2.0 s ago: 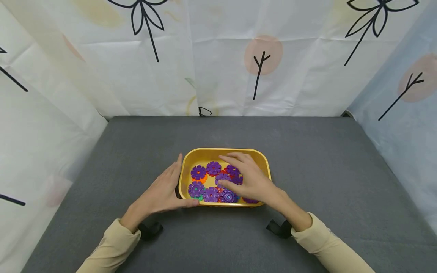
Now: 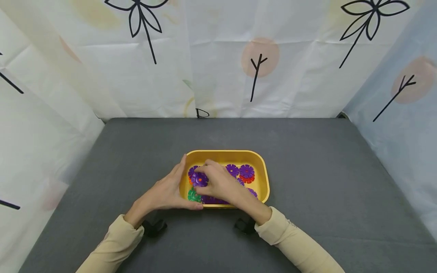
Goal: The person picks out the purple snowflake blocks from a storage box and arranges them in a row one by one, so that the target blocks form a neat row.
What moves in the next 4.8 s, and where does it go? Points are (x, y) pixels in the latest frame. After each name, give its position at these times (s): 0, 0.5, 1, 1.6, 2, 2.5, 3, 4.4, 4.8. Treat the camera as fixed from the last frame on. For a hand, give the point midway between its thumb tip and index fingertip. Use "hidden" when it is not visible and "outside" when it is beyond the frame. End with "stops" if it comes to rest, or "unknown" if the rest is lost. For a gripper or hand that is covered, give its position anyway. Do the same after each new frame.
yellow plastic storage box: (225, 179) (215, 181) (207, 183) (207, 183) (207, 183) (207, 184) (207, 183) (215, 184) (214, 184)
purple snowflake block: (199, 180) (233, 141) (236, 139) (234, 146) (231, 142) stops
purple snowflake block: (194, 171) (188, 175) (182, 176) (182, 176) (182, 176) (182, 176) (182, 176) (189, 176) (189, 178)
purple snowflake block: (208, 170) (204, 172) stops
purple snowflake block: (208, 200) (201, 200) (194, 202) (198, 201) stops
left hand: (192, 179) (183, 182) (175, 182) (176, 182) (176, 182) (176, 182) (176, 182) (184, 183) (183, 183)
right hand: (193, 181) (227, 143) (231, 140) (237, 147) (230, 143) (229, 143) (231, 135) (181, 179) (182, 183)

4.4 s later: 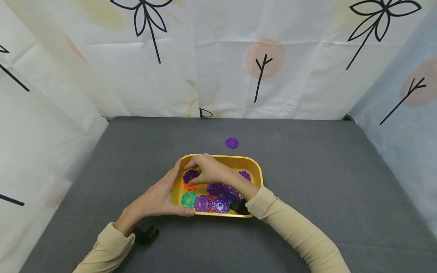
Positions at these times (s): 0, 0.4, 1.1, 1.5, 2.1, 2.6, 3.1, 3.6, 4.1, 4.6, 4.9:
purple snowflake block: (191, 177) (191, 179) (190, 183) (191, 184) (196, 171) (235, 130) (249, 141) (246, 143) stops
right hand: (184, 179) (184, 183) (185, 188) (187, 188) (192, 174) (231, 134) (246, 142) (245, 144) stops

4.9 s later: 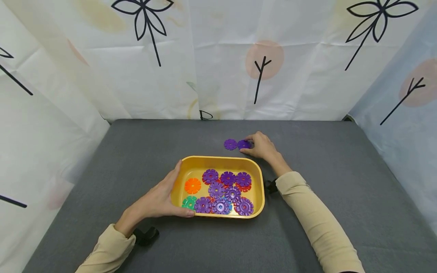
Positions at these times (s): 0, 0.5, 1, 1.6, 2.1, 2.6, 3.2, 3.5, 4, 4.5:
purple snowflake block: (210, 177) (210, 177) (210, 177) (210, 177) (210, 176) (205, 179) (202, 181) (201, 183) (202, 186) (200, 181)
right hand: (242, 146) (242, 143) (228, 137) (201, 162) (201, 182) (199, 185) (194, 186) (194, 186) (196, 190) (194, 184)

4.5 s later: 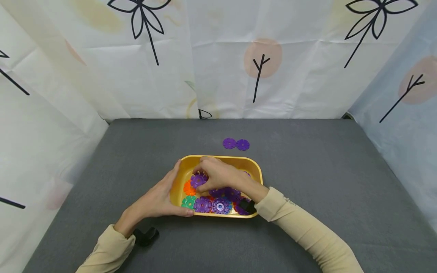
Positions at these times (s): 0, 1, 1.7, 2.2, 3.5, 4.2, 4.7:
purple snowflake block: (199, 180) (234, 139) (256, 142) (256, 144) hidden (254, 145) (254, 145)
right hand: (193, 184) (230, 142) (253, 144) (253, 145) (224, 143) (189, 190) (188, 196)

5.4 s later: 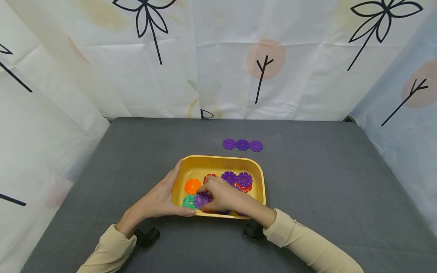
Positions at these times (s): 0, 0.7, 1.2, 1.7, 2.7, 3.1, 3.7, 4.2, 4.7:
purple snowflake block: (203, 201) (203, 199) (219, 173) (256, 142) (271, 145) stops
right hand: (197, 204) (197, 203) (214, 177) (254, 144) (268, 145) (267, 144) (256, 146) (222, 174) (210, 190)

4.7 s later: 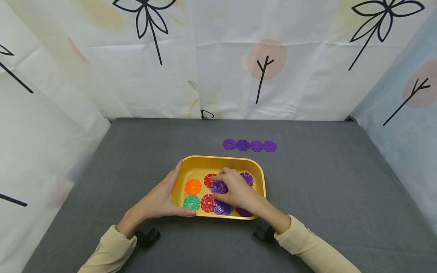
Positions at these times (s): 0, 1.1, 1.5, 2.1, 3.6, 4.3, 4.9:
purple snowflake block: (218, 187) (218, 188) (221, 179) (251, 149) (284, 145) stops
right hand: (210, 190) (212, 192) (216, 182) (247, 150) (282, 146) (262, 146) (222, 201)

